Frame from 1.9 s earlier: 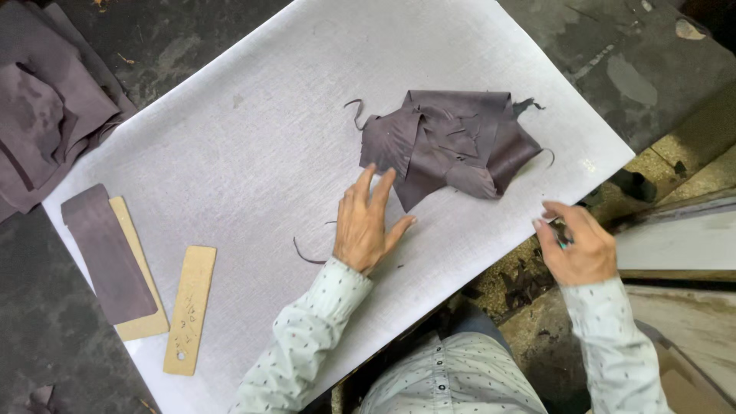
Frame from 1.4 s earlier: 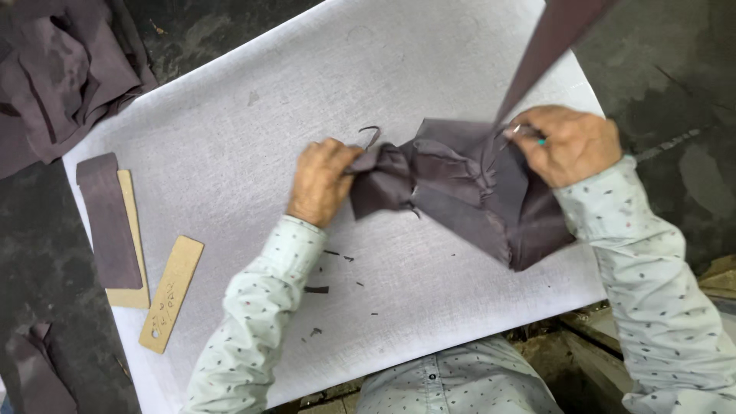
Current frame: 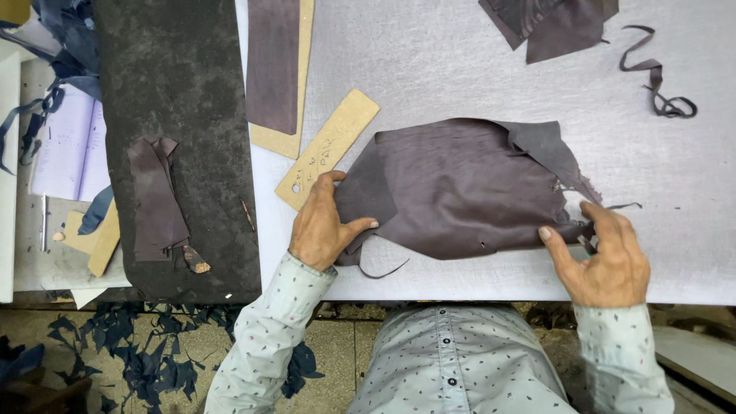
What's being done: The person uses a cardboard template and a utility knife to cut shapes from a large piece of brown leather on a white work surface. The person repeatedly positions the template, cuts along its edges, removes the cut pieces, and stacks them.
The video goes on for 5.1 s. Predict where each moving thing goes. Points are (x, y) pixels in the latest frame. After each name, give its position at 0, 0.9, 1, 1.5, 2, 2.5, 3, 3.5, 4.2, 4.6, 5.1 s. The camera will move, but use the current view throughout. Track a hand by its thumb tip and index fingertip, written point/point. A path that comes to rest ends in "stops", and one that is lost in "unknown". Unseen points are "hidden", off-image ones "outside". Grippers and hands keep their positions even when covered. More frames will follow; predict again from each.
large brown leather piece: (460, 190) (604, 158) (557, 175) (521, 192) (515, 205) (515, 204) (518, 195) (503, 199) (457, 237) (547, 136) (566, 140)
teal utility knife: (587, 233) (720, 250) (734, 252) (688, 293) (689, 310) (647, 323) (659, 294) (647, 303) hidden hidden (711, 273)
left hand: (367, 218)/(334, 177) (418, 155)/(413, 138) (393, 171)/(392, 159) (366, 216)/(338, 184) (549, 241)/(519, 170) (573, 206)/(560, 130) (417, 246)/(372, 203) (342, 213)/(333, 216) (492, 310)/(411, 210) (352, 143)/(349, 129) (438, 182)/(434, 134)
right hand: (546, 235)/(584, 209) (716, 195)/(724, 194) (693, 229)/(705, 227) (658, 272)/(662, 275) (641, 301)/(642, 297) (613, 306)/(613, 308) (629, 300)/(644, 284) (604, 297)/(612, 300) (458, 202)/(428, 163) (610, 159)/(643, 139) (676, 237)/(689, 255)

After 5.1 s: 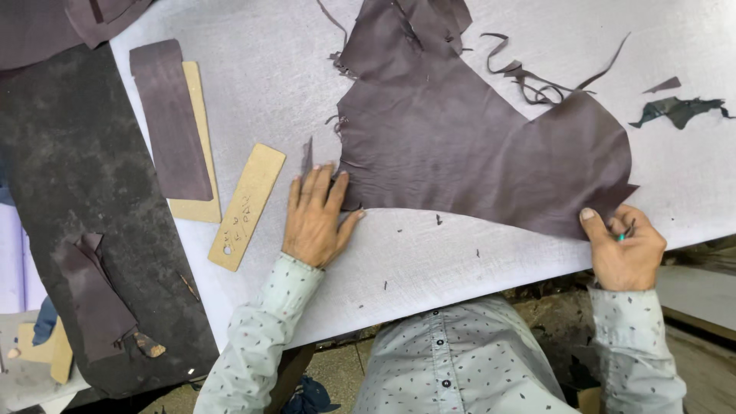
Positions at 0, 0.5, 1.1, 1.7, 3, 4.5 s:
large brown leather piece: (466, 144) (458, 180) (465, 184) (443, 169) (465, 169) (442, 165)
wide cardboard template with hole: (198, 147) (198, 147) (198, 147) (198, 147) (359, 227) (541, 220)
dull brown leather strip: (171, 121) (171, 121) (171, 121) (171, 121) (395, 228) (227, 269)
teal utility knife: (622, 236) (631, 228) (637, 241) (475, 287) (497, 271) (656, 292)
left hand: (360, 212)/(341, 170) (333, 261)/(338, 252) (496, 283)/(455, 216) (358, 275)/(334, 257) (335, 286)/(341, 261) (353, 275)/(341, 256)
right hand: (585, 209)/(601, 223) (592, 210)/(615, 240) (615, 230)/(630, 233) (449, 282)/(466, 239) (467, 235)/(463, 214) (621, 246)/(616, 245)

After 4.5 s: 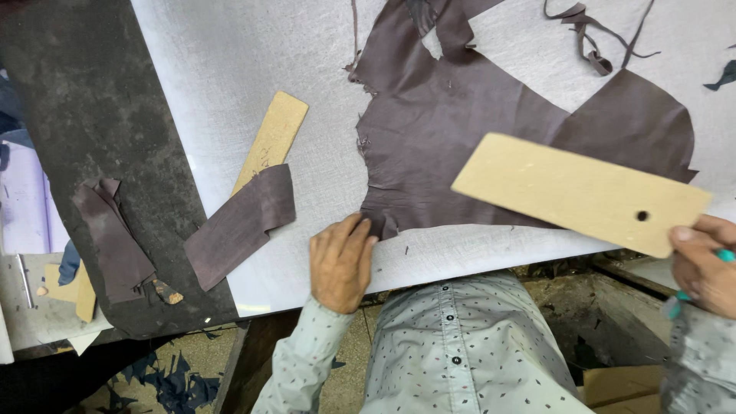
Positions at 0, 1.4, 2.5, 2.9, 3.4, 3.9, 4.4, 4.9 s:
large brown leather piece: (477, 127) (488, 127) (492, 134) stops
wide cardboard template with hole: (581, 193) (489, 196) (539, 192) (549, 192) (558, 191) (560, 192) (550, 193) (538, 190)
teal utility knife: (699, 278) (482, 219) (640, 267) (649, 270) (677, 270) (691, 266) (690, 271) outside
left hand: (372, 238)/(361, 218) (366, 233)/(351, 238) (462, 228)/(452, 212) (479, 224)/(466, 209) stops
right hand: (666, 227)/(659, 226) (422, 220)/(418, 187) (623, 240)/(634, 213) (632, 241)/(645, 220) (654, 244)/(671, 222) (660, 249)/(657, 227) (671, 254)/(676, 232) outside

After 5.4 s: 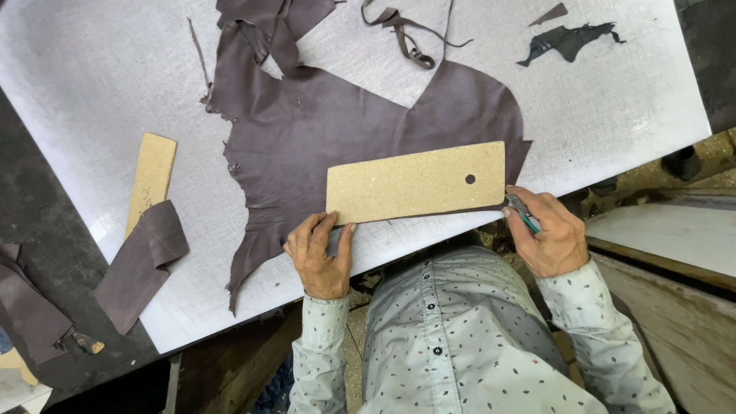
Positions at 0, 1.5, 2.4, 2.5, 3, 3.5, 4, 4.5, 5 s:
wide cardboard template with hole: (416, 183) (425, 189) (426, 191) (428, 189) (423, 188) (420, 186) (434, 181) stops
teal utility knife: (522, 213) (541, 223) (543, 217) (542, 215) (529, 207) (517, 213) (544, 216) (501, 214) (482, 213)
left hand: (353, 229)/(335, 216) (352, 229)/(333, 214) (451, 271)/(415, 209) (451, 274)/(417, 209) (385, 228)/(373, 191) (391, 228)/(386, 182) (395, 231)/(383, 180) (277, 226)/(246, 214) (234, 225)/(190, 219)
right hand: (511, 214)/(514, 190) (532, 224)/(535, 204) (529, 210)/(536, 201) (530, 213)/(539, 204) (523, 207)/(527, 201) (503, 209)/(506, 193) (521, 214)/(532, 197) (471, 221)/(473, 220) (479, 220)/(483, 200)

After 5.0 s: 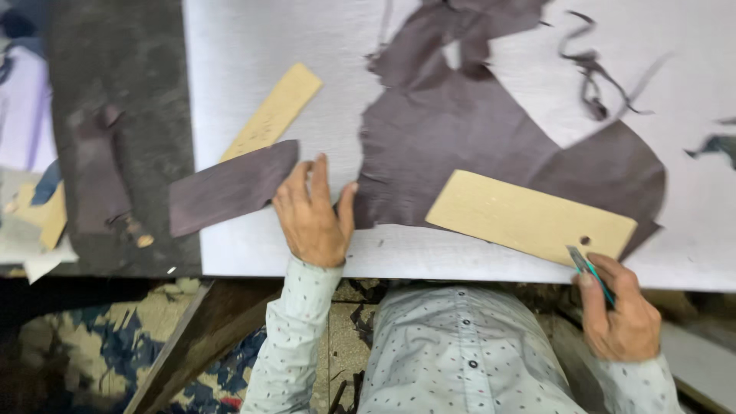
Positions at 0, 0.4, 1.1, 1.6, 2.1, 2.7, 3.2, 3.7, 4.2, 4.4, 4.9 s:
wide cardboard template with hole: (530, 219) (526, 222) (517, 224) (509, 221) (511, 222) (528, 223) (540, 226) (544, 234) (544, 231) (540, 227) (537, 224)
teal utility knife: (592, 274) (548, 193) (625, 223) (656, 262) (568, 255) (467, 247) (481, 258) (491, 267) (500, 275) (509, 288) (482, 247)
left hand: (350, 185)/(318, 162) (532, 317)/(524, 231) (526, 314)/(535, 223) (531, 256)/(533, 220) (517, 243)/(578, 219) (522, 191)/(553, 196) (532, 212)/(551, 205) (552, 178)/(553, 161) (567, 206)/(551, 180) (575, 207)/(549, 181) (509, 218)/(547, 216)
right hand: (586, 278)/(598, 262) (513, 190)/(512, 173) (585, 211)/(576, 190) (647, 259)/(659, 248) (615, 281)/(628, 266) (460, 243)/(472, 229) (431, 209)/(437, 212) (435, 204)/(447, 198) (492, 275)/(504, 265) (500, 285)/(512, 272) (446, 244)/(442, 226)

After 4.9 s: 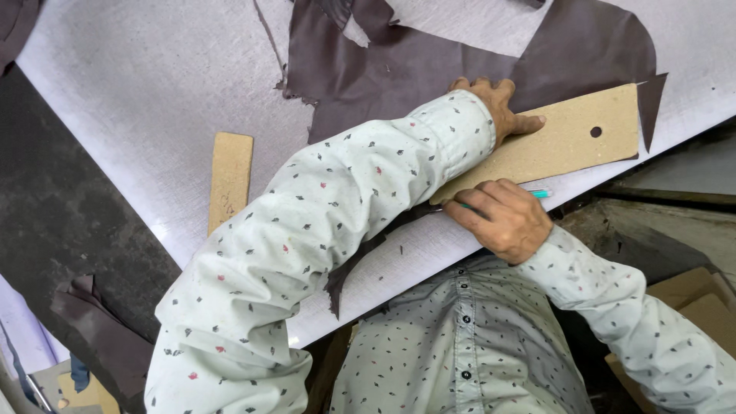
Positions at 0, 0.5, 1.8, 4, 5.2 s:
wide cardboard template with hole: (538, 140) (532, 147) (404, 168) (325, 182) (325, 182)
dull brown leather strip: (227, 286) (227, 286) (227, 286) (622, 91) outside
smooth brown leather strip: hidden hidden (526, 148) (630, 66) outside
teal utility knife: (500, 200) (515, 191) (583, 171) hidden (420, 120)
left hand: (508, 153)/(544, 129) (477, 149)/(528, 127) (416, 228)/(383, 194) (477, 217)/(398, 174) outside
right hand: (464, 217)/(449, 203) (466, 214)/(463, 201) (553, 169)/(563, 152) (665, 167)/(666, 138) (391, 130)/(407, 130)

